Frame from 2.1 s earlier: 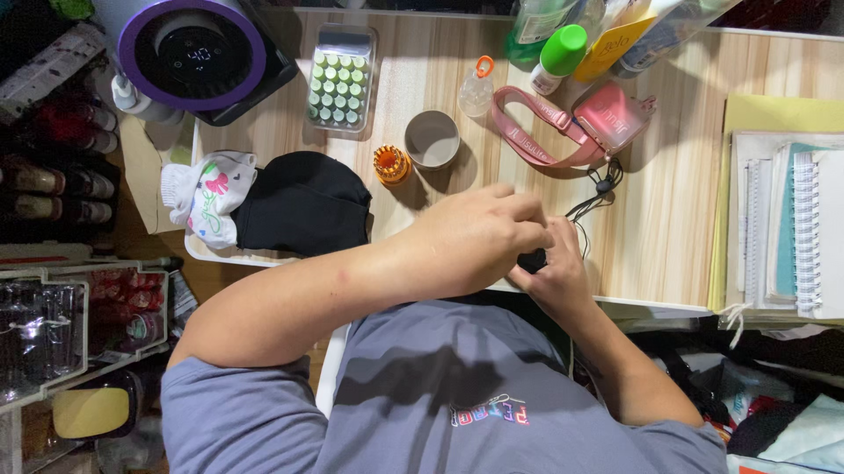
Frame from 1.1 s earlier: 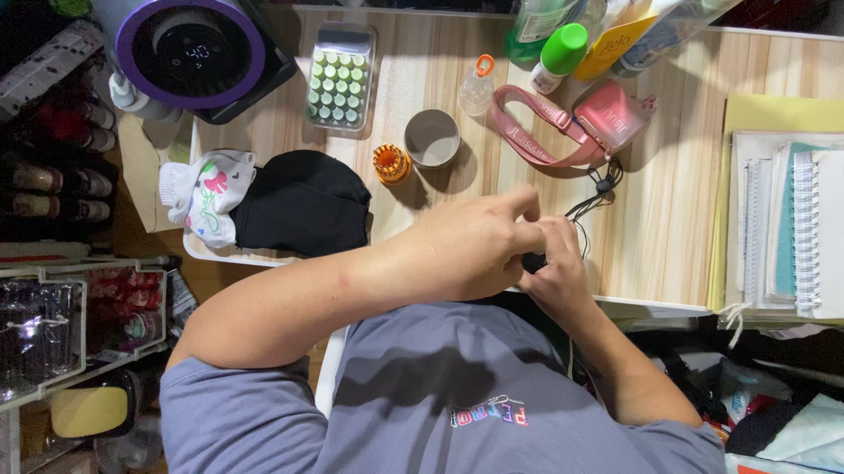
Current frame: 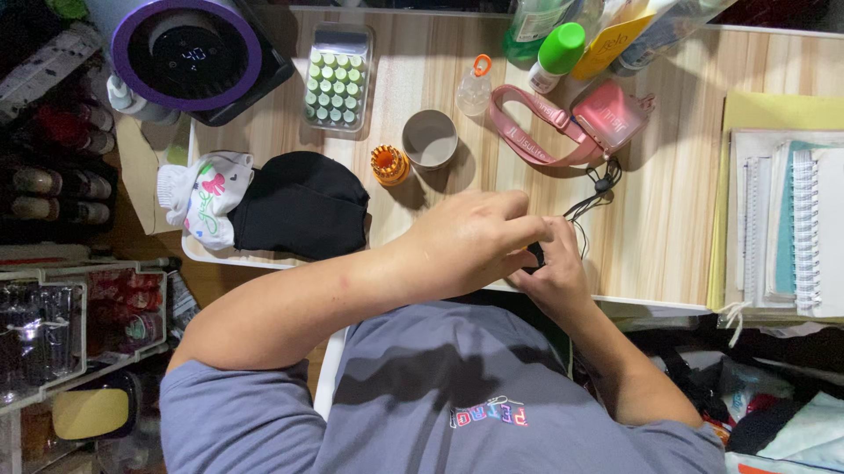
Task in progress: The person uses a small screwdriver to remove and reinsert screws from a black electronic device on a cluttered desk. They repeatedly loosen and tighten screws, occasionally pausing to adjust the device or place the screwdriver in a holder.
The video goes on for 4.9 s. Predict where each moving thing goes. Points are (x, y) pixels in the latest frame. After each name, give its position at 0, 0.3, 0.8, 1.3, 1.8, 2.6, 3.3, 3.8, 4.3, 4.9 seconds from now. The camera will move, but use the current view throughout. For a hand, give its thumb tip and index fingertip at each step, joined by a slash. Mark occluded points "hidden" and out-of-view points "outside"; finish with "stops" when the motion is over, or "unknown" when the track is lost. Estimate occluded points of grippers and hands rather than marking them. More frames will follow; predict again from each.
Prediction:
black electronic device with cord: (534, 257) (532, 259) (537, 258) (531, 261) (519, 249) (514, 246) (533, 254) (536, 276) (538, 283) (535, 273)
small orange screwdriver: hidden hidden (529, 250) (508, 245) (488, 240) (428, 227) (389, 268) hidden hidden (431, 325)
left hand: (526, 263)/(540, 236) (514, 267)/(544, 234) (527, 265)/(542, 248) (522, 262)/(531, 249) (480, 258)/(488, 243) (412, 238)/(407, 228) (383, 292)/(394, 264) (465, 316)/(464, 304) (487, 284)/(488, 273) (470, 337)/(480, 338)
right hand: (501, 264)/(521, 226) (501, 262)/(522, 225) (506, 263)/(521, 229) (504, 263)/(520, 229) (498, 264)/(515, 227) (504, 261)/(519, 226) (535, 250)/(546, 226) (555, 257)/(569, 236) (577, 290)/(592, 268) (514, 339)/(516, 321)

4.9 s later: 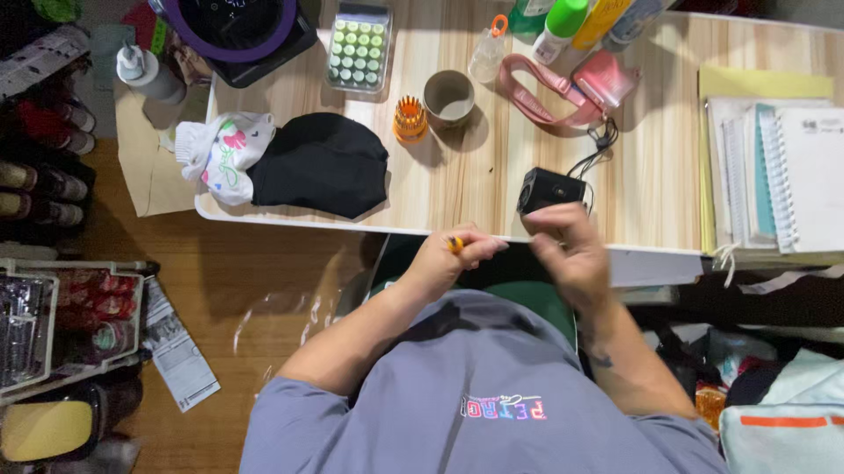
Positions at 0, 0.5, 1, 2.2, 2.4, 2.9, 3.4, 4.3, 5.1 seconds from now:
small orange screwdriver: (455, 245) (477, 213) (500, 179) (473, 165) (468, 182) (471, 181) (472, 181) (473, 181) (488, 175)
tiny dark screw: (490, 167) (490, 167) (490, 167) (490, 167) (490, 167) (490, 167) (490, 167) (496, 171) (518, 175)
left hand: (493, 248)/(500, 253) (507, 217)/(510, 205) (498, 190)/(503, 171) (473, 175)/(468, 163) (471, 190)/(465, 181) (475, 189)/(469, 182) unknown
right hand: (535, 241)/(537, 223) (524, 211)/(528, 201) (531, 180)/(532, 168) (503, 177)/(495, 161) (510, 162)/(504, 114) (527, 152)/(523, 114) (529, 158)/(527, 122) (528, 157)/(526, 131) (527, 169)/(522, 165)

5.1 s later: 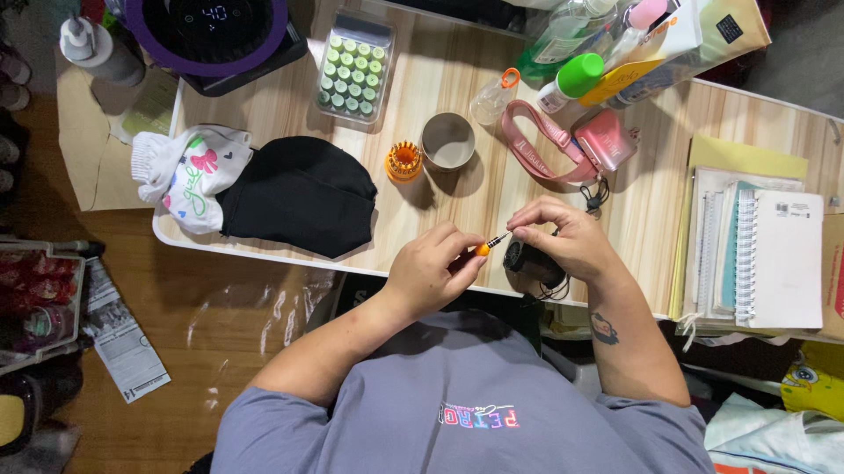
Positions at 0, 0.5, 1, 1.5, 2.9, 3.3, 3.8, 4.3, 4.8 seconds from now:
black electronic device with cord: (531, 261) (531, 261) (540, 255) (539, 256) (526, 234) stops
small orange screwdriver: (481, 249) (482, 250) (475, 247) (460, 238) (499, 232) stops
tiny dark screw: (508, 233) (509, 235) (508, 229) (491, 220) hidden hidden hidden hidden hidden
left hand: (482, 258)/(481, 244) (483, 262)/(482, 246) (474, 259)/(474, 240) (459, 247)/(460, 231) (496, 242)/(487, 240) (494, 242)/(484, 238) (491, 247)/(495, 237) (492, 239)/(482, 235) (499, 249)/(507, 226)
right hand: (519, 234)/(514, 227) (516, 237)/(511, 232) (544, 257)/(550, 210) (531, 280)/(554, 236) (504, 249)/(536, 233) stops

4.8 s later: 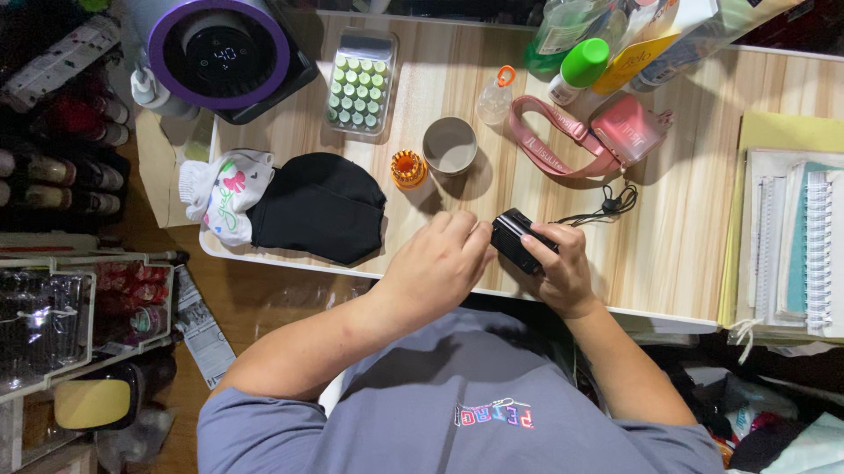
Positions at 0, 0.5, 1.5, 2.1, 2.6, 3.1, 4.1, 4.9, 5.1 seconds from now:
left hand: (477, 257)/(485, 234) (478, 259)/(490, 230) (474, 253)/(469, 246) (473, 253)/(463, 247) (477, 257)/(472, 246) (475, 259)/(468, 248) stops

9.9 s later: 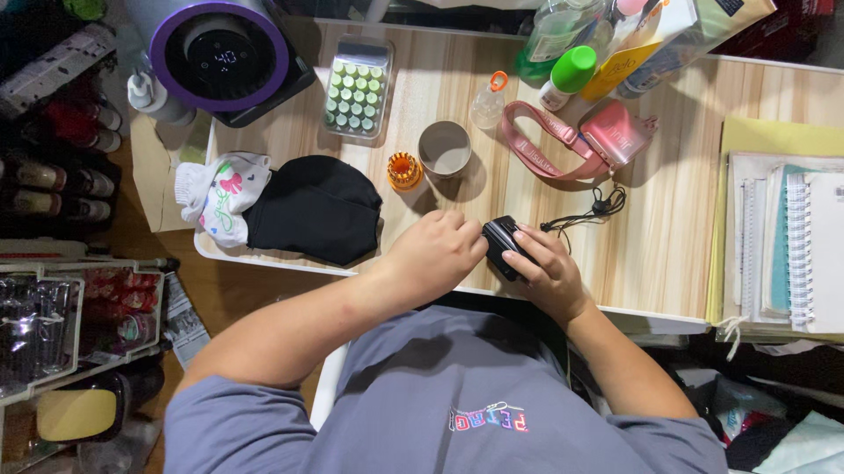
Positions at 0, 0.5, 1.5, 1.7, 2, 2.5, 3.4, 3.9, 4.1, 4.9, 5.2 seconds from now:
left hand: (467, 259)/(468, 250) (458, 257)/(449, 249) (465, 258)/(450, 254) (466, 254)/(451, 256) (459, 262)/(462, 254) (469, 254)/(449, 253) (465, 259)/(455, 253) (470, 255)/(459, 249) (475, 254)/(453, 255) stops

